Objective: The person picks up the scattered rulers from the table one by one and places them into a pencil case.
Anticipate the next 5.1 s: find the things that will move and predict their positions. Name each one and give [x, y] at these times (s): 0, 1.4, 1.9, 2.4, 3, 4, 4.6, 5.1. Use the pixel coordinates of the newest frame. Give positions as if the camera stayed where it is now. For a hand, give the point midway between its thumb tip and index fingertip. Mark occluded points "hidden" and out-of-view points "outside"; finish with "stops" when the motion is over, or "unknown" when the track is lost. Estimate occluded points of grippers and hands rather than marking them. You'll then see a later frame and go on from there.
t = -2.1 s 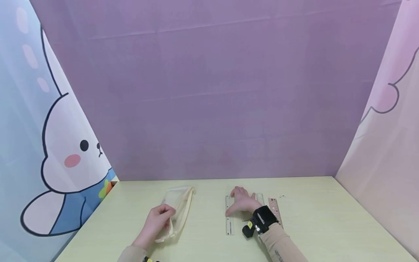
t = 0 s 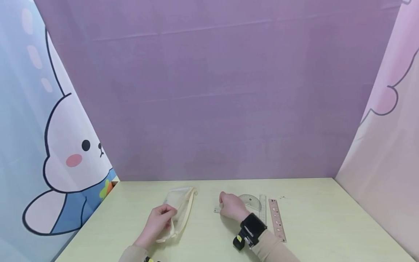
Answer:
clear straight ruler: [228, 213] [238, 219] [238, 221] [234, 220] [233, 220] [231, 220] [231, 216] [230, 215]
right hand: [221, 209] [229, 203] [241, 226] [231, 219] [228, 216] [223, 213] [227, 208] [229, 209]

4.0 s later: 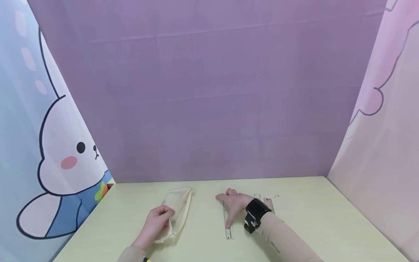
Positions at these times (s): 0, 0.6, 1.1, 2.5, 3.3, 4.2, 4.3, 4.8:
right hand: [219, 212] [223, 207] [225, 208] [224, 205] [221, 200] [221, 198] [221, 198] [222, 194]

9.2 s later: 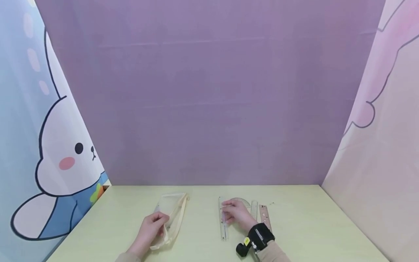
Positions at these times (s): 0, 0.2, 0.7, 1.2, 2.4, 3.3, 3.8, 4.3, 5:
clear straight ruler: [223, 218] [223, 218] [223, 218] [222, 217] [211, 214] [197, 214] [192, 215] [185, 214] [179, 216]
right hand: [221, 207] [221, 207] [221, 207] [221, 207] [207, 202] [195, 203] [190, 204] [183, 204] [178, 207]

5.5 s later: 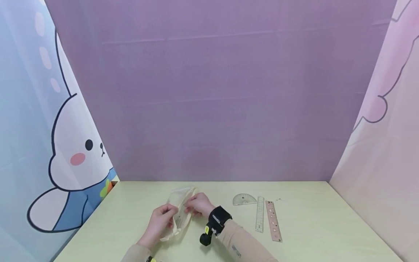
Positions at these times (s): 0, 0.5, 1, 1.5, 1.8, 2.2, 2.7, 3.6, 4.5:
clear semicircular protractor: [244, 199] [244, 199] [244, 199] [244, 199] [244, 199] [243, 200] [240, 201] [240, 209] [239, 209]
right hand: [184, 206] [182, 208] [186, 205] [219, 197] [237, 199] [241, 200] [238, 203] [237, 206] [236, 208]

